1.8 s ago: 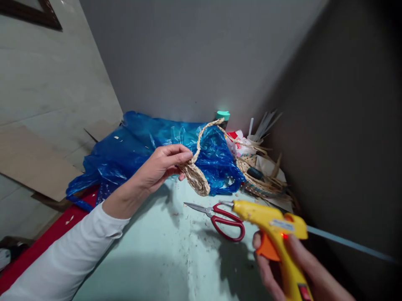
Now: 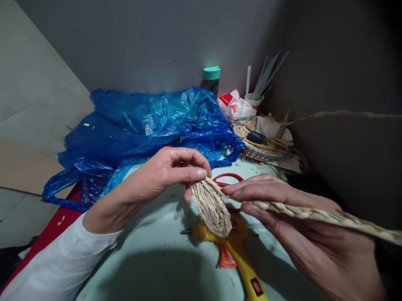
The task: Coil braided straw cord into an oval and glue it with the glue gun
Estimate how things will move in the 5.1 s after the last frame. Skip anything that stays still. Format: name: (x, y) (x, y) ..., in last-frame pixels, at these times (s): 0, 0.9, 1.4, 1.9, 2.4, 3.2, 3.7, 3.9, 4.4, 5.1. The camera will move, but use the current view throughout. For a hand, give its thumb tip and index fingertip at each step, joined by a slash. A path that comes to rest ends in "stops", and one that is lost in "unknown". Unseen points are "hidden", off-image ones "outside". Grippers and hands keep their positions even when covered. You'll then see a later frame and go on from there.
braided straw oval coil with loose cord: (211, 207) (212, 204) (218, 188) (234, 184) (237, 197) (235, 199) (237, 206) (239, 200) (229, 221) (229, 235)
left hand: (213, 173)/(210, 176) (211, 175)/(209, 176) (213, 162)/(209, 165) (228, 185)/(226, 143) (225, 202)/(239, 176) (223, 206)/(242, 180) (219, 207)/(241, 188) (234, 225)/(246, 172) (232, 184)/(232, 193) (239, 222)/(232, 209)
right hand: (248, 206)/(234, 200) (240, 208)/(231, 207) (229, 214)/(243, 177) (258, 203)/(285, 169) (254, 212)/(288, 180) (252, 217)/(286, 182) (248, 217)/(266, 182) (254, 215)/(278, 178) (265, 231)/(266, 177) (253, 244)/(260, 196)

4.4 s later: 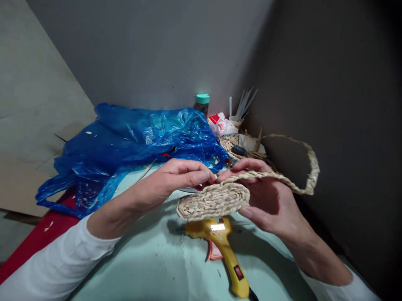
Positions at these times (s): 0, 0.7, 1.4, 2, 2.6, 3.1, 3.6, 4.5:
braided straw oval coil with loose cord: (214, 202) (213, 212) (225, 183) (226, 188) (224, 186) (223, 189) (232, 178) (240, 188)
left hand: (215, 174)/(216, 184) (219, 200)/(216, 194) (220, 198)/(219, 177) (210, 197)/(213, 190) (209, 196)/(221, 175) (215, 198)/(219, 187) (220, 195)/(221, 155) (206, 159)/(205, 164)
right hand: (237, 206)/(237, 171) (230, 219)/(233, 182) (242, 192)/(252, 164) (229, 200)/(232, 179) (228, 200)/(232, 174) (228, 197)/(231, 174) unknown

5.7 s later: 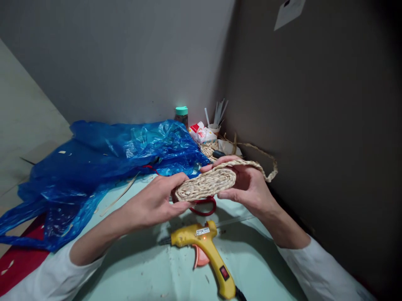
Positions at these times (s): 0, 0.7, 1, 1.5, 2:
braided straw oval coil with loose cord: (205, 184) (190, 199) (191, 203) (189, 199) (196, 203)
left hand: (189, 202)/(186, 200) (197, 196)/(193, 174) (198, 196)/(192, 184) (196, 191)/(190, 181) (197, 195)/(207, 188)
right hand: (217, 195)/(218, 169) (195, 218)/(191, 186) (196, 220)/(192, 186) (227, 171)/(224, 166) (233, 168)/(231, 168)

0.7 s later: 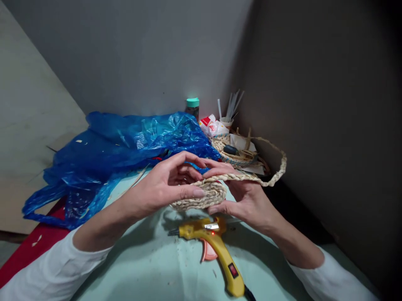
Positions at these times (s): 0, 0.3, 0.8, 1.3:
left hand: (209, 191)/(205, 167) (210, 191)/(203, 178) (208, 185)/(201, 175) (208, 190)/(220, 183)
right hand: (206, 213)/(203, 181) (207, 216)/(205, 180) (244, 166)/(241, 161) (251, 164)/(248, 164)

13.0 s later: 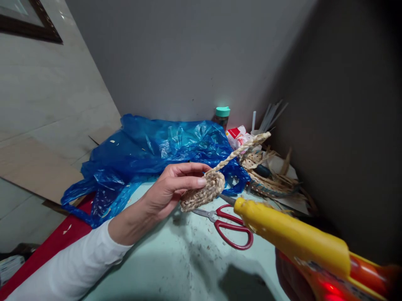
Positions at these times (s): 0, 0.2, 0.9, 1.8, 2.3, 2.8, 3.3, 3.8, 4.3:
braided straw oval coil with loose cord: (203, 191) (203, 191) (203, 192) (195, 182) (192, 178) (209, 208) (217, 222) (213, 214) (214, 210)
left hand: (211, 183)/(211, 171) (211, 182)/(210, 171) (210, 183)/(211, 170) (205, 173)/(203, 162) (198, 171)/(202, 166) (213, 202)/(220, 194) (224, 214)/(231, 210) (221, 207)/(224, 201) (222, 202)/(224, 195)

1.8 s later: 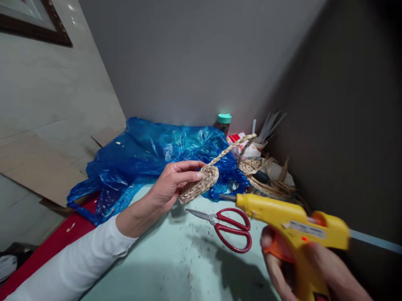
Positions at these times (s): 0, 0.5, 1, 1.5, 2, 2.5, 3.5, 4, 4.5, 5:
braided straw oval coil with loose cord: (199, 185) (197, 181) (212, 209) (220, 222) (216, 215) (217, 211) (212, 209) (212, 210) (209, 207) (202, 198)
left hand: (208, 176)/(206, 166) (203, 174)/(207, 169) (216, 203)/(223, 196) (226, 215)/(232, 212) (223, 208)/(225, 203) (224, 204)/(225, 197) (221, 199)/(220, 191) (222, 200)/(220, 191) (219, 196)/(216, 188) (207, 183)/(202, 175)

